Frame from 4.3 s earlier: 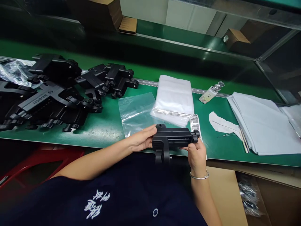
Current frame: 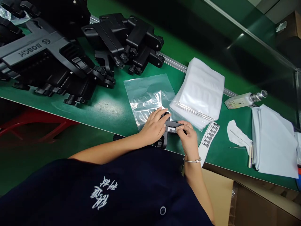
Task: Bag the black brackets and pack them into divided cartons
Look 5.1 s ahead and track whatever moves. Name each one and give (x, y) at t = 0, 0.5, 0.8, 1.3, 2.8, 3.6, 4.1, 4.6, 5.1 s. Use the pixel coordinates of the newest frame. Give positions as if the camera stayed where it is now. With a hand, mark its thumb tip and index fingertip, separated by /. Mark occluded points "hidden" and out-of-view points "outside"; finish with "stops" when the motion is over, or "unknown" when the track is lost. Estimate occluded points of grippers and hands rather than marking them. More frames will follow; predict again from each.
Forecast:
black plastic bracket: (167, 127) (167, 128) (167, 128) (167, 128) (167, 128) (168, 127) (173, 131) (189, 134) (205, 140)
clear plastic bag: (150, 99) (150, 99) (150, 99) (150, 99) (150, 99) (150, 99) (150, 99) (150, 101) (150, 108)
small barcode sticker: (171, 130) (171, 130) (171, 130) (171, 130) (172, 130) (172, 130) (181, 133) (191, 137) (209, 144)
right hand: (177, 127)/(176, 132) (177, 128)/(176, 132) (177, 128)/(176, 132) (177, 129)/(176, 133) (177, 128)/(177, 133) (178, 129)/(177, 132) (179, 137)/(179, 124) (194, 145)/(203, 140) (211, 156)/(212, 147)

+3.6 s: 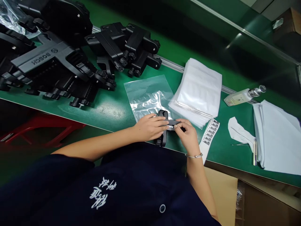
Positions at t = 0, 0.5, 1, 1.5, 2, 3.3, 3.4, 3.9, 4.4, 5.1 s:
black plastic bracket: (167, 125) (172, 129) (185, 128) (199, 132) (213, 126) (183, 154) (177, 152) (175, 123) (174, 133) (222, 192)
clear plastic bag: (149, 98) (149, 98) (150, 102) (151, 109) (156, 100) (152, 106) (152, 109) (161, 110) (178, 142) (197, 179)
small barcode sticker: (171, 127) (178, 130) (188, 132) (204, 137) hidden hidden hidden (179, 127) hidden hidden
left hand: (162, 132)/(168, 129) (168, 133)/(171, 132) (157, 114)/(162, 105) (163, 148)/(169, 138) (168, 138)/(175, 128) (155, 122)/(158, 124) (154, 125)/(159, 124) (162, 138)/(170, 134) (194, 168)/(211, 158) (216, 185)/(250, 167)
right hand: (177, 126)/(176, 130) (178, 134)/(177, 122) (193, 142)/(200, 135) (209, 151)/(210, 142) (218, 143)/(214, 131) (187, 151)/(180, 145) (188, 151)/(183, 145) (181, 138)/(181, 130) unknown

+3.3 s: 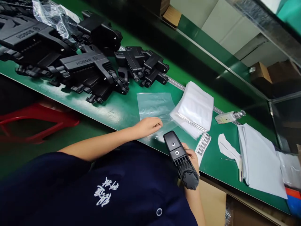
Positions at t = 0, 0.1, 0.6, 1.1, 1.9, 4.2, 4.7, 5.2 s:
black plastic bracket: (180, 158) (174, 156) (176, 130) (177, 135) (213, 193) hidden hidden hidden
black plastic bracket: (89, 68) (89, 68) (89, 68) hidden hidden (102, 62) (178, 132) (173, 136)
clear plastic bag: (157, 113) (156, 115) (165, 116) (179, 145) (193, 187) hidden hidden hidden
left hand: (159, 126)/(161, 128) (158, 129)/(162, 128) (164, 140)/(171, 138) (192, 165)/(205, 159) (208, 188)/(235, 171) (113, 72)/(113, 64) (171, 136)/(177, 128) (172, 137)/(168, 126)
right hand: (184, 156)/(178, 150) (185, 155)/(180, 150) (180, 143)/(180, 137) unknown

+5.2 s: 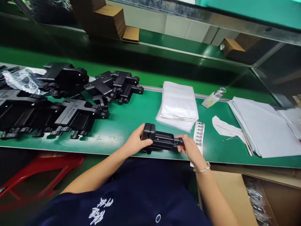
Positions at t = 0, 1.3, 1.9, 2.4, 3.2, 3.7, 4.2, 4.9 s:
black plastic bracket: (160, 139) (161, 140) (159, 145) (163, 135) (163, 135) (158, 133) (157, 125) (171, 143)
left hand: (154, 140)/(152, 130) (148, 142)/(151, 126) (154, 156)/(150, 134) (147, 124)/(154, 123) (148, 128)/(152, 122) (139, 118)/(147, 121) (140, 112)/(151, 117) (166, 125)/(168, 122)
right hand: (182, 135)/(174, 137) (176, 149)/(177, 135) (182, 136)/(177, 137) (179, 137)/(178, 135) (178, 134)/(177, 136) (175, 138)/(173, 134) (170, 143)/(175, 127) (178, 136)/(171, 137)

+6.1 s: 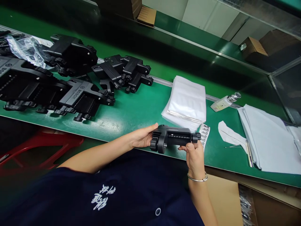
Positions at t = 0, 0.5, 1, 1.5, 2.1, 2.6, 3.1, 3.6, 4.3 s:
black plastic bracket: (172, 138) (164, 138) (165, 131) (166, 131) (166, 131) (166, 131) (169, 135) stops
white strip of barcode labels: (204, 137) (204, 137) (204, 137) (211, 156) (204, 157) (204, 150) (211, 142) stops
small barcode sticker: hidden hidden hidden hidden (209, 159) (222, 142) (183, 137) (170, 136) (170, 136)
left hand: (160, 123)/(165, 132) (169, 124)/(173, 132) (169, 121)/(167, 115) (196, 154)/(198, 146) (208, 158)/(209, 157) (204, 164)/(214, 153) (161, 127)/(167, 123) (164, 131)/(169, 125) (163, 130)/(169, 124)
right hand: (187, 142)/(186, 138) (169, 149)/(179, 144) (220, 150)/(214, 149) (209, 169)/(211, 165) (211, 164)/(211, 160) (212, 152)/(220, 145) (190, 136)/(187, 138) (175, 133)/(174, 138) (174, 134)/(174, 137)

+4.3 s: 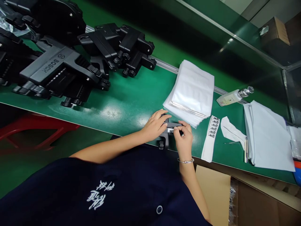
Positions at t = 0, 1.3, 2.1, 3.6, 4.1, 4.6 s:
black plastic bracket: (168, 129) (167, 130) (201, 139) (192, 151) (186, 160) (159, 141)
clear plastic bag: hidden hidden (193, 103) (164, 114) (162, 110) (161, 108)
small barcode sticker: (171, 131) (171, 131) (201, 144) hidden hidden (165, 143)
left hand: (164, 124)/(171, 117) (185, 104)/(185, 103) (184, 103)/(182, 102) (144, 123)/(147, 124) (152, 124)/(149, 126) (157, 119)/(161, 117)
right hand: (176, 128)/(175, 132) (175, 137)/(173, 127) (203, 153)/(202, 147) (200, 151)/(196, 137) (184, 155)/(177, 141) (171, 149)/(169, 140)

